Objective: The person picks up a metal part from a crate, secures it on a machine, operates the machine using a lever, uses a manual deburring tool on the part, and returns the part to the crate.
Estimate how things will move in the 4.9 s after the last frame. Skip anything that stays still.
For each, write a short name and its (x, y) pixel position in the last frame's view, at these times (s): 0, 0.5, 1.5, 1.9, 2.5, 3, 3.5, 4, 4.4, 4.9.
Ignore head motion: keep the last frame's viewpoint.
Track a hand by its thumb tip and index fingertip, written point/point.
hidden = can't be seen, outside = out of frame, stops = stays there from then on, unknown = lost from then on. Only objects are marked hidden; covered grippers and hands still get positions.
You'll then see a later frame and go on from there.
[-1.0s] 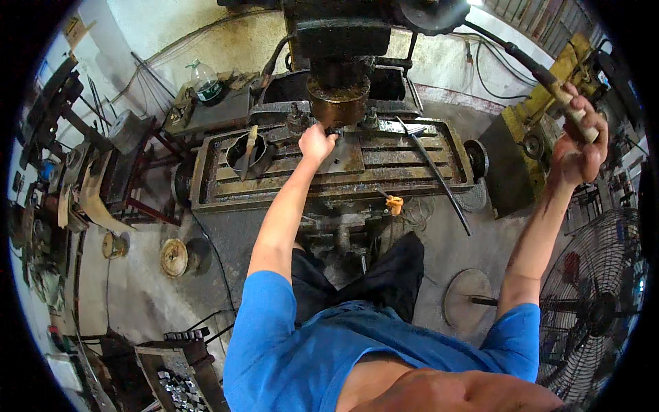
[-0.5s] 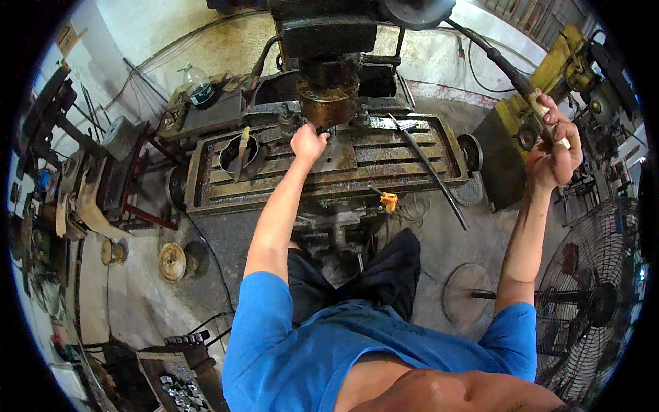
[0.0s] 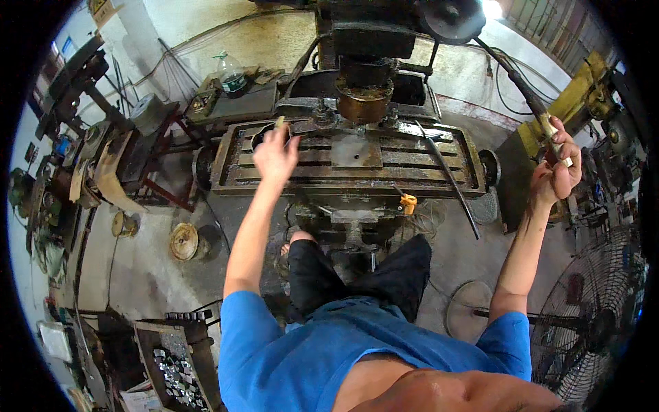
wooden-handled brush: (279, 127) (314, 138) (342, 143) (340, 144) (345, 143) (344, 139) (348, 132) (327, 134) (270, 132) (269, 142)
long machine feed lever: (525, 91) (522, 94) (514, 100) (506, 98) (510, 98) (522, 94) hidden hidden hidden (553, 29)
orange air blow gun: (408, 202) (408, 202) (408, 202) (408, 202) (408, 202) (408, 202) (408, 202) (408, 202) (408, 202) (437, 190)
left hand: (298, 140)/(286, 125) (300, 149)/(301, 143) (328, 148)/(332, 145) (326, 149)/(330, 145) (330, 146)/(332, 145) (329, 145)/(331, 143) (337, 138)/(337, 137) (313, 143)/(314, 141) (264, 145)/(262, 139) (229, 172)/(222, 166)
right hand: (558, 161)/(560, 155) (554, 156)/(556, 150) (539, 166)/(540, 164) (531, 170)/(529, 170) (538, 162)/(536, 166) (565, 133)/(554, 140) (597, 87)/(586, 95) (610, 87)/(600, 74) (415, 213)/(416, 204) (424, 208)/(425, 184)

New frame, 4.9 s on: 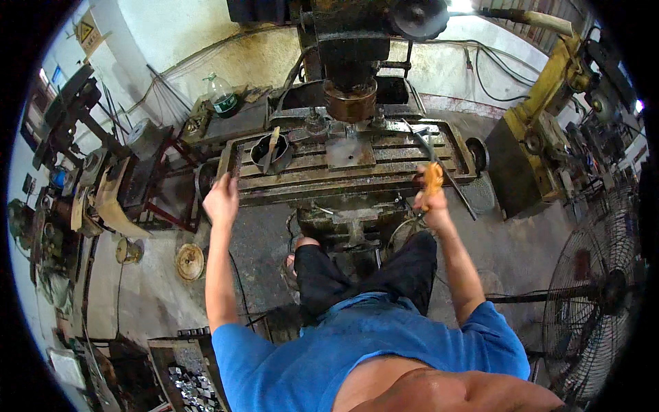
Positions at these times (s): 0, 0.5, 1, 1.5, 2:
orange air blow gun: (432, 179) (370, 143) (357, 155) (289, 263) (313, 247)
small square metal part: hidden hidden hidden (250, 269) (186, 362)
left hand: (235, 180)/(228, 175) (195, 241)/(189, 239) (244, 241)/(242, 230) (233, 251)/(245, 247) (191, 361)/(183, 355)
right hand: (422, 198)/(421, 176) (379, 156)/(386, 153) (372, 169)/(381, 165) (308, 268)/(311, 258) (334, 257)/(334, 250)

